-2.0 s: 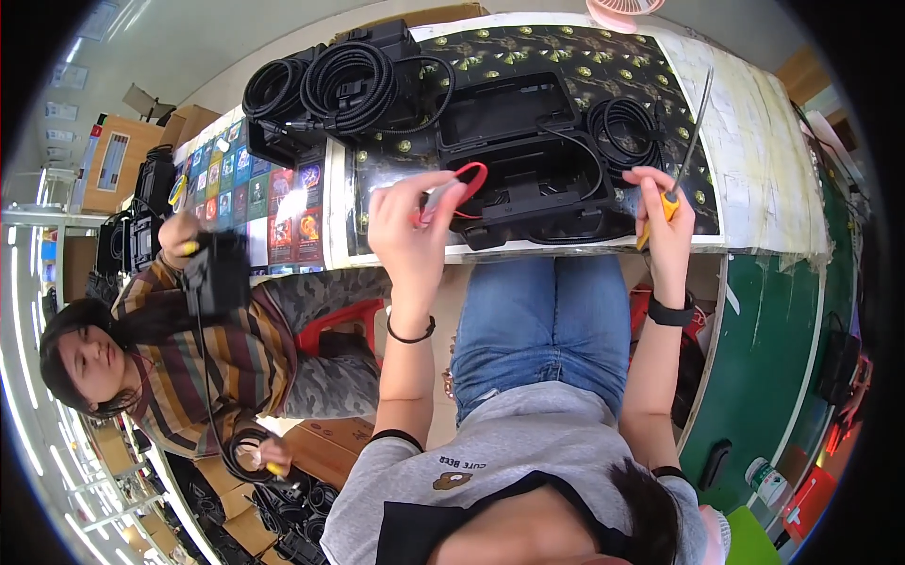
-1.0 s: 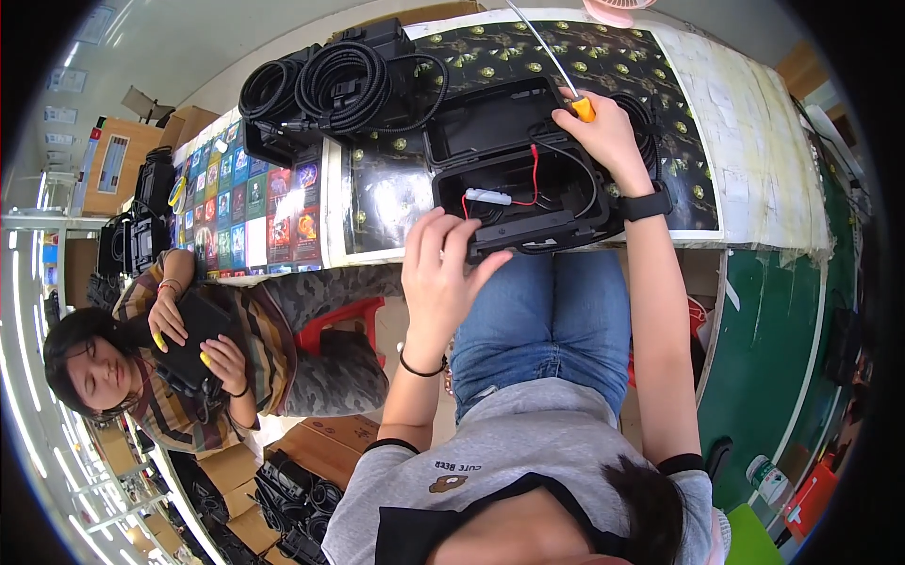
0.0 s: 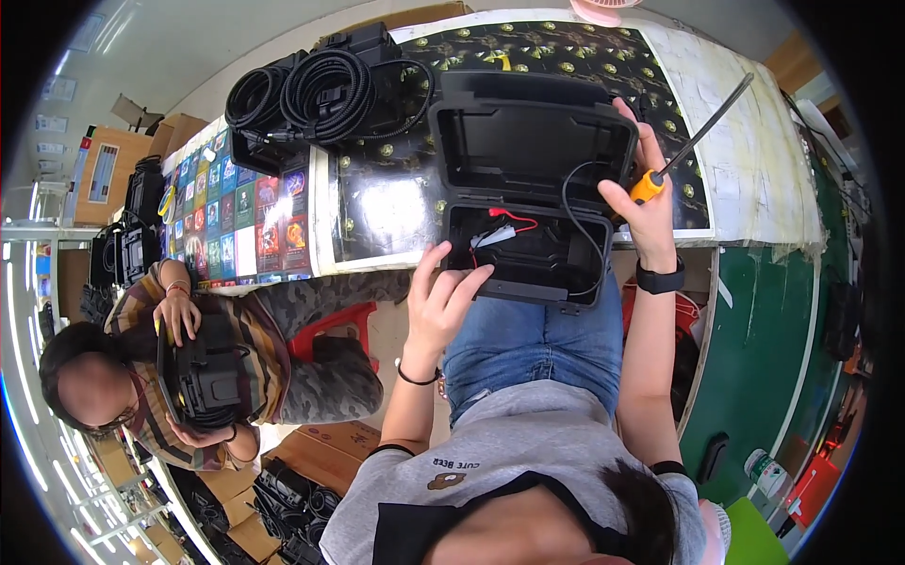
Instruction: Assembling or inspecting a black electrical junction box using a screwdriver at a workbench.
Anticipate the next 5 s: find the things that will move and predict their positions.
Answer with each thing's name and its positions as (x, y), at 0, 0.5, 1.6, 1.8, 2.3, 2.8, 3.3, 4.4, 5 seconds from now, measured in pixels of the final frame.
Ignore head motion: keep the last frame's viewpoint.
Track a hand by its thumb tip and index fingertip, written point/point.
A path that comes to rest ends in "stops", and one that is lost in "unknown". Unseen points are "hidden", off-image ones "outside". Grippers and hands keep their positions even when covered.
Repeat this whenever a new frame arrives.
yellow-handled screwdriver: (665, 169) (654, 165) (665, 185) (669, 182) (659, 171) (625, 121) (616, 129) (628, 146) (606, 179)
black hinged box with yellow tag: (532, 198) (509, 200) (511, 202) (511, 201) (501, 194) (497, 172) stops
left hand: (471, 284)/(486, 265) (456, 290)/(466, 266) (547, 308)/(574, 292) (542, 302)/(558, 288) (538, 272)/(548, 276) (468, 214)/(420, 206) (456, 200)/(432, 181) (440, 187)/(393, 142) (442, 190)/(389, 143)
right hand: (596, 181)/(618, 111) (578, 189)/(595, 120) (592, 175)/(611, 135) (594, 175)/(612, 134) (588, 170)/(587, 160) (577, 115)/(569, 108) (566, 133)/(559, 122) (578, 143)/(570, 134) (561, 193)/(562, 161)

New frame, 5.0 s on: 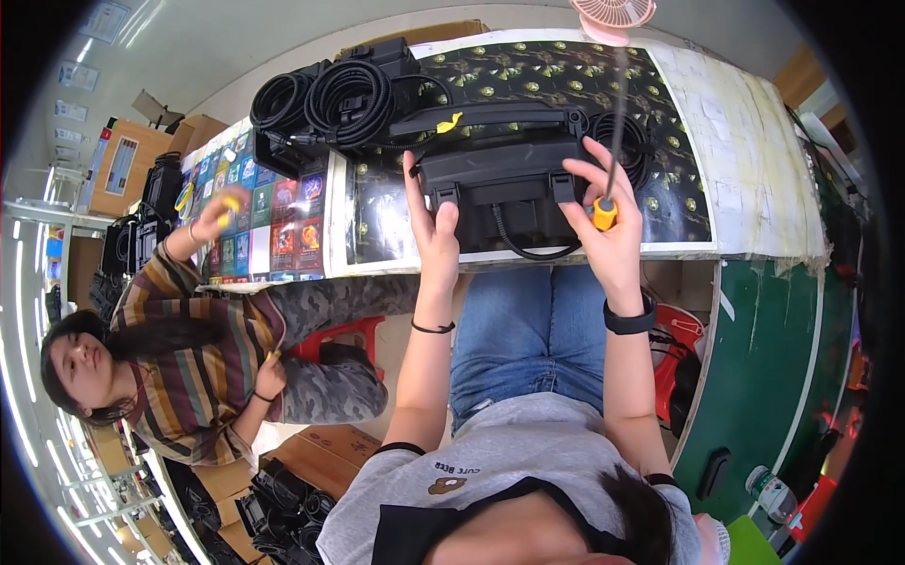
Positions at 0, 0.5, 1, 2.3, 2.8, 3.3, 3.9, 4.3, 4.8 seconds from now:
yellow-handled screwdriver: (608, 191) (594, 161) (585, 138) (546, 266) (547, 278) (528, 285) (528, 265) (523, 297) (639, 265)
black hinged box with yellow tag: (503, 181) (499, 180) (493, 163) (490, 156) stops
left hand: (453, 196)/(405, 152) (453, 193)/(405, 151) (449, 174)/(405, 148) (458, 178)/(401, 155) (464, 185)/(402, 160) (462, 185)/(403, 161) (461, 183)/(398, 163) (453, 175)/(378, 151) (502, 157)/(496, 109)
right hand: (566, 203)/(566, 172) (563, 173)/(570, 169) (552, 150)/(558, 119) (548, 295)/(548, 253) (567, 291)/(536, 264) (541, 306)/(520, 277) (532, 300)/(536, 258) (525, 323)/(507, 300) (612, 282)/(603, 261)

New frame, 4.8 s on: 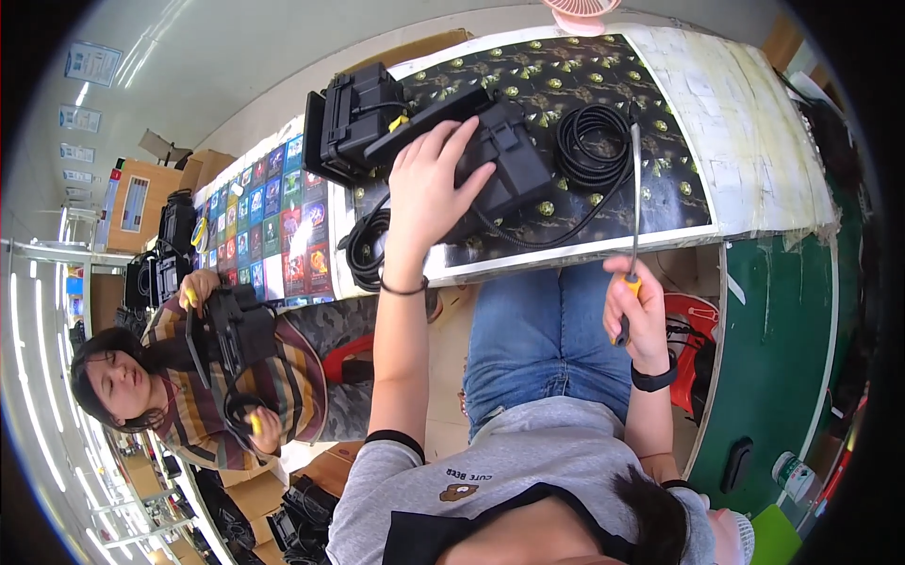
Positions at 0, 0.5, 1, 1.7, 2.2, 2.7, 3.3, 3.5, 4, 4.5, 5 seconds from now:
yellow-handled screwdriver: (633, 257) (603, 145) (629, 159) (632, 139) (609, 159) (708, 162) (520, 163) (589, 143) (710, 154) (824, 200) (864, 293)
black hinged box with yellow tag: (474, 162) (476, 201) (482, 210) (512, 202) (465, 162) (465, 162) (443, 187) (441, 172) (451, 88) (345, 123) (353, 129)
coiled black cable: (595, 145) (595, 145) (595, 145) (595, 145) (604, 147) (668, 138) (448, 170) (470, 155) (403, 116) (349, 89) (332, 101)
left hand: (483, 167)/(469, 121) (493, 241)/(497, 196) (505, 250)/(523, 226) (539, 242)/(546, 203) (390, 142)/(376, 130) (361, 233)/(357, 232) (478, 245)/(444, 222) (495, 232)/(494, 209) (519, 128)/(515, 103) (370, 132)/(364, 110) (604, 258)/(628, 236)
right hand: (607, 278)/(596, 257) (559, 163)/(580, 152) (573, 168)/(603, 164) (593, 153)/(618, 153) (595, 191)/(612, 163) (654, 156)/(681, 167) (496, 200)/(519, 162) (547, 141)/(570, 144) (685, 139)/(688, 142) (818, 195)/(820, 195) (848, 271)/(858, 264)

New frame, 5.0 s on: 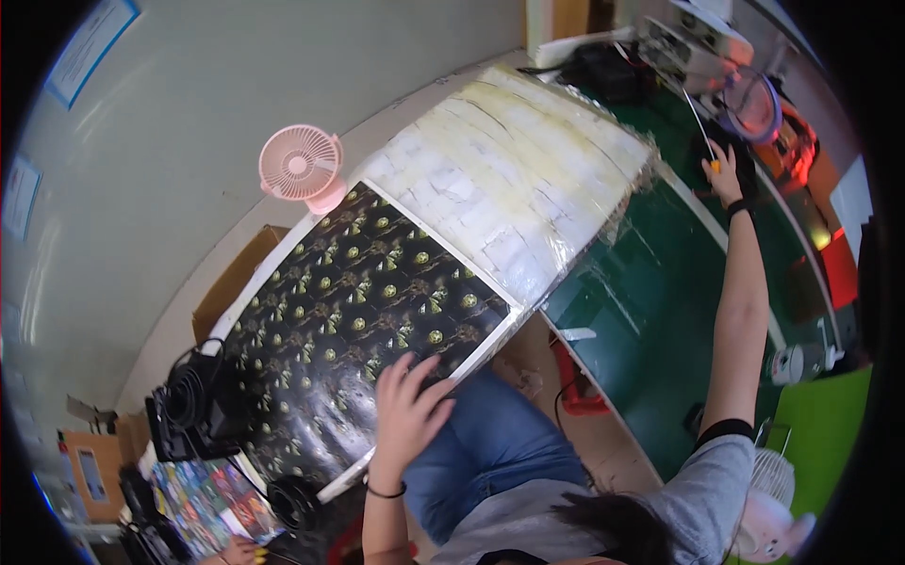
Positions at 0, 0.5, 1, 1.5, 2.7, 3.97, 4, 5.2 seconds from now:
yellow-handled screwdriver: (710, 155) (701, 141) (681, 155) (645, 124) (611, 85) (428, 176) (416, 189) (489, 367)
black hinged box with red wire: (735, 172) (715, 137) (707, 164) (661, 238) stops
black hinged box with top panel: hidden hidden hidden hidden hidden (494, 210) (490, 213) (365, 408)
left hand: (436, 404)/(440, 379) (466, 365)/(493, 329) (469, 362)/(499, 325) (468, 367)/(493, 330) (527, 325)/(558, 294) (501, 380)/(500, 357) (488, 392)/(488, 372) (385, 437)/(350, 399)
right hand: (682, 160)/(686, 142) (700, 156)/(705, 135) (684, 170)/(693, 157) (638, 147)/(646, 149) (595, 88)/(592, 87) (434, 201)/(448, 181) (421, 210)/(438, 190) (455, 385)/(473, 383)

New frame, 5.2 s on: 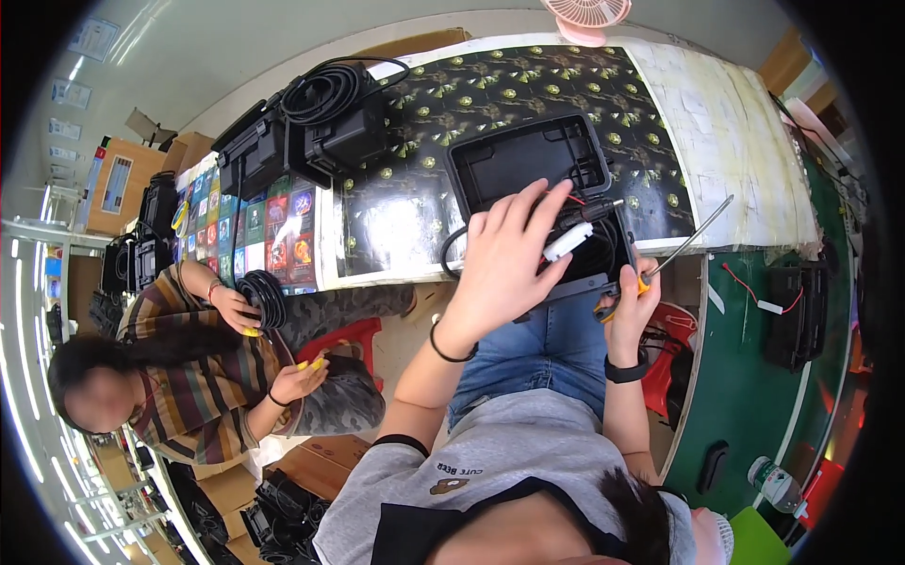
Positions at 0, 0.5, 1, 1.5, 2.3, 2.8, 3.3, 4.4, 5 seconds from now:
yellow-handled screwdriver: (660, 268) (645, 285) (650, 289) (647, 286) (629, 146) (679, 173) (682, 183) (657, 209) (666, 207)
black hinged box with top panel: (544, 212) (544, 199) (541, 206) (539, 203) (538, 202) (550, 190) (549, 195) (541, 192) (546, 186)
coiled black cable: (544, 243) (413, 190) (365, 229) stops
left hand: (551, 250)/(567, 187) (402, 210)/(311, 193) (498, 320)/(511, 287) (487, 252)/(485, 247) (543, 289)/(554, 255) (544, 278)/(541, 241) (575, 284)/(603, 244) (514, 243)/(474, 207) (522, 237)/(486, 181)
right hand: (625, 259)/(634, 271) (614, 267)/(618, 281) (621, 271)/(623, 280) (616, 271)/(618, 282) (607, 139)/(609, 116) (627, 178)/(634, 143) (633, 182)/(635, 156) (619, 192)/(614, 199) (639, 179)/(628, 171)

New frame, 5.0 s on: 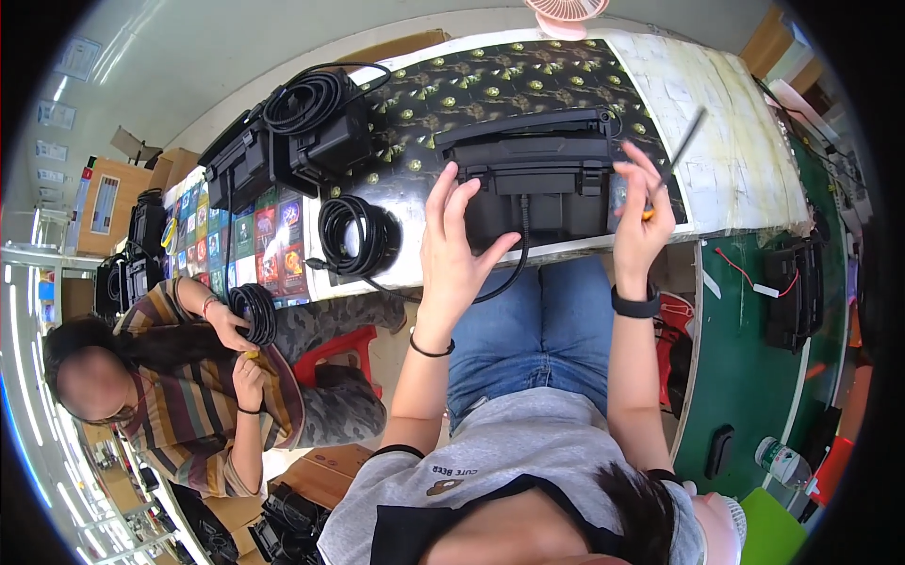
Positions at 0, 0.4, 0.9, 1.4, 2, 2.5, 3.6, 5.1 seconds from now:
yellow-handled screwdriver: (656, 195) (622, 185) (624, 87) (561, 68) hidden hidden (558, 219) (540, 226)
black hinged box with top panel: (534, 181) (525, 170) (527, 166) (527, 168) (544, 164) (542, 164) (509, 140) (506, 138)
left hand: (513, 234)/(473, 180) (501, 229)/(469, 166) (501, 227)/(467, 167) (487, 121)/(481, 96) (527, 100)/(503, 97) (524, 95)/(501, 92) (480, 85)/(472, 80) (479, 85)/(474, 78)
right hand: (627, 169)/(616, 162) (587, 183)/(593, 161) (595, 73)/(597, 67) (560, 80)/(576, 87) (555, 76)/(570, 82) (546, 78)/(559, 82) (574, 269)/(569, 219) (553, 277)/(550, 219)

